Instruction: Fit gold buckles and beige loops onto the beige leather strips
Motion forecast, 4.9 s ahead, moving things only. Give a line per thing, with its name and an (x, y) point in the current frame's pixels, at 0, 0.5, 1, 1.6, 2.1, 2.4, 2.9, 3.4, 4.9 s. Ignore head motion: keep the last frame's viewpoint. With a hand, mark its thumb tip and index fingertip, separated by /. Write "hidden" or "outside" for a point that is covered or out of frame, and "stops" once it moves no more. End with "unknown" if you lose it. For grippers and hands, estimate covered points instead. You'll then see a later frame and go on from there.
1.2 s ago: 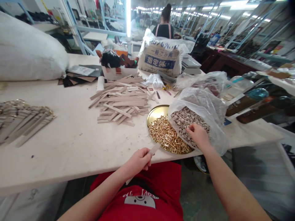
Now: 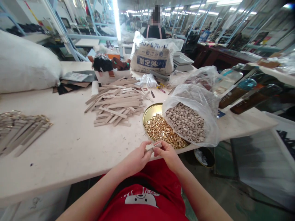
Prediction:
beige leather strip: (146, 150) (135, 146) (132, 149) (132, 162) (135, 162) (140, 155) (141, 148) (141, 151) (139, 157)
small beige loop: (154, 147) (141, 138) hidden hidden hidden hidden hidden hidden hidden
gold buckle: hidden hidden hidden hidden (165, 133) (165, 132) (154, 137) (151, 141) (153, 145)
left hand: (153, 150)/(154, 145) (142, 138)/(140, 143) (139, 137)/(137, 144) (140, 148)/(139, 153) (147, 149)/(147, 153) (151, 145)/(151, 149) (151, 141)/(150, 142) (151, 142)/(149, 145) (149, 151)/(147, 158)
right hand: (153, 149)/(153, 148) (168, 140)/(166, 135) (151, 116)/(152, 117) (156, 133)/(155, 129) (165, 135)/(163, 134) (165, 133)/(165, 128) (154, 137)/(155, 136) (153, 142)/(152, 146) (154, 142)/(154, 142)

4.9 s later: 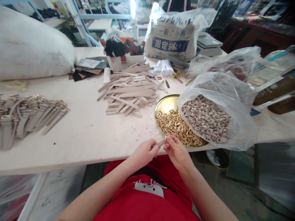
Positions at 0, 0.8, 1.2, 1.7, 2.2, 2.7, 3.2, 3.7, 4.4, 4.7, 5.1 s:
beige leather strip: (149, 151) (151, 151) (156, 149) (155, 147) (157, 143) (150, 146) (152, 146) (153, 147) (152, 156) (151, 154) (152, 151)
small beige loop: hidden hidden hidden hidden hidden hidden hidden (154, 146) (158, 154) (157, 152) (157, 151)
gold buckle: (166, 140) (161, 148) (160, 146) hidden hidden hidden hidden (157, 147) (167, 151) (167, 149) (167, 147)
small beige loop: hidden hidden hidden (195, 120) (178, 131) (168, 142) (163, 143) (160, 147) (162, 154) (160, 151) (160, 150)
left hand: (161, 146)/(158, 153) (158, 148)/(158, 154) (163, 148)/(159, 155) (164, 143)/(163, 146) (167, 140)/(164, 142) (158, 145)/(157, 148) (160, 143)/(160, 147) (156, 148)/(156, 144) (159, 158)/(157, 157) (160, 156)/(157, 153) (160, 151)/(158, 149)
right hand: (167, 137)/(167, 137) (165, 145)/(164, 149) (164, 146)/(165, 149) (194, 121)/(193, 121) (179, 131)/(183, 131) (168, 143)/(169, 144) (165, 142)/(165, 140) (170, 142)/(163, 145) (164, 151)/(165, 156) (162, 148)/(163, 146) (162, 146)/(162, 147)

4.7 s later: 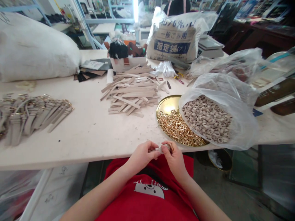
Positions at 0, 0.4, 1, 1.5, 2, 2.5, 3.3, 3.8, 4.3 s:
beige leather strip: (152, 152) (153, 149) (152, 160) (151, 157) (153, 160) (151, 155) (131, 133) stops
small beige loop: (158, 150) (158, 149) (156, 161) (156, 156) (158, 159) (156, 154) (139, 130) stops
gold buckle: (168, 147) (168, 146) (169, 157) (169, 155) (170, 158) (166, 153) (145, 129) stops
small beige loop: (161, 149) (160, 148) (160, 159) (159, 155) (161, 159) (159, 153) (142, 129) stops
beige leather strip: hidden hidden hidden hidden hidden hidden (126, 101) (123, 108) (125, 117)
left hand: (160, 153)/(158, 151) (161, 148)/(159, 147) (159, 160)/(162, 158) (159, 162)/(155, 166) (162, 161)/(157, 170) (159, 153)/(154, 165) (133, 112)/(131, 112) (125, 111)/(123, 109) (128, 112)/(127, 110)
right hand: (163, 146)/(164, 144) (163, 144)/(163, 145) (162, 155)/(162, 157) (162, 153)/(162, 154) (164, 155)/(160, 155) (159, 149)/(155, 149) (155, 139)/(153, 137) (157, 139)/(154, 138) (181, 138)/(177, 135)

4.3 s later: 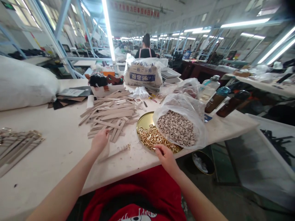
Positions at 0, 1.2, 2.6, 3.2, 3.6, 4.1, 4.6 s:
beige leather strip: (107, 139) (112, 165) (124, 177) (126, 177) (127, 175) (127, 176) (127, 187)
small beige loop: hidden (165, 140) (144, 154) (144, 158) (144, 160) stops
left hand: (109, 134)/(109, 132) (118, 150)/(124, 148) (136, 163)/(142, 165) (134, 164)/(138, 168) (135, 165)/(137, 167) (136, 168)/(138, 172) (135, 180)/(143, 172)
right hand: (158, 148)/(154, 147) (164, 140)/(162, 138) (145, 152)/(144, 150) (146, 155)/(146, 153) (145, 157)/(145, 155) (144, 157)/(145, 156) (145, 158)/(144, 158)

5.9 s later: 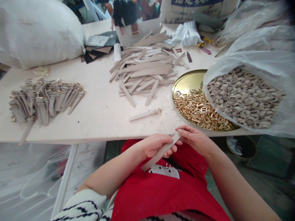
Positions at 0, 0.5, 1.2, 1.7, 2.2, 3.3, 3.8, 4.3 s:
beige leather strip: (160, 152) (161, 149) (165, 144) (165, 145) (166, 145) (167, 137) (162, 137) (164, 127)
small beige loop: (178, 133) (179, 132) (184, 127) (184, 128) (184, 131) (175, 134) hidden hidden
left hand: (173, 141)/(182, 145) (173, 138)/(178, 147) (169, 145)/(174, 147) (171, 147)/(174, 147) (170, 142)/(175, 148) (174, 137)/(170, 142) (173, 132)/(169, 139) (176, 121)/(173, 129)
right hand: (180, 132)/(176, 130) (179, 131)/(177, 131) (180, 128)/(179, 128) (181, 129)/(179, 129) (188, 125)/(181, 127) (179, 132)/(178, 135) (197, 122)/(194, 119) (210, 102)/(208, 104)

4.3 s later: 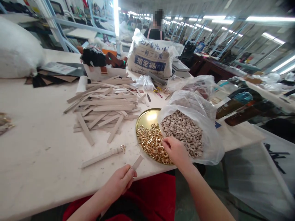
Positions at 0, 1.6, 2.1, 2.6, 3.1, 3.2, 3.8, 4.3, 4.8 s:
beige leather strip: (124, 179) hidden hidden hidden (140, 161) (140, 161) (130, 176) (120, 204) (126, 186)
gold buckle: hidden hidden hidden hidden (157, 138) (150, 144) (143, 158) (136, 174) (145, 163)
right hand: (165, 142)/(164, 143) (164, 141)/(157, 143) (161, 140)/(157, 143) (161, 140)/(158, 142) (158, 139)/(157, 144) (153, 144)/(151, 149) (145, 161)/(143, 162) (138, 181)/(138, 183) (147, 163)/(148, 158)

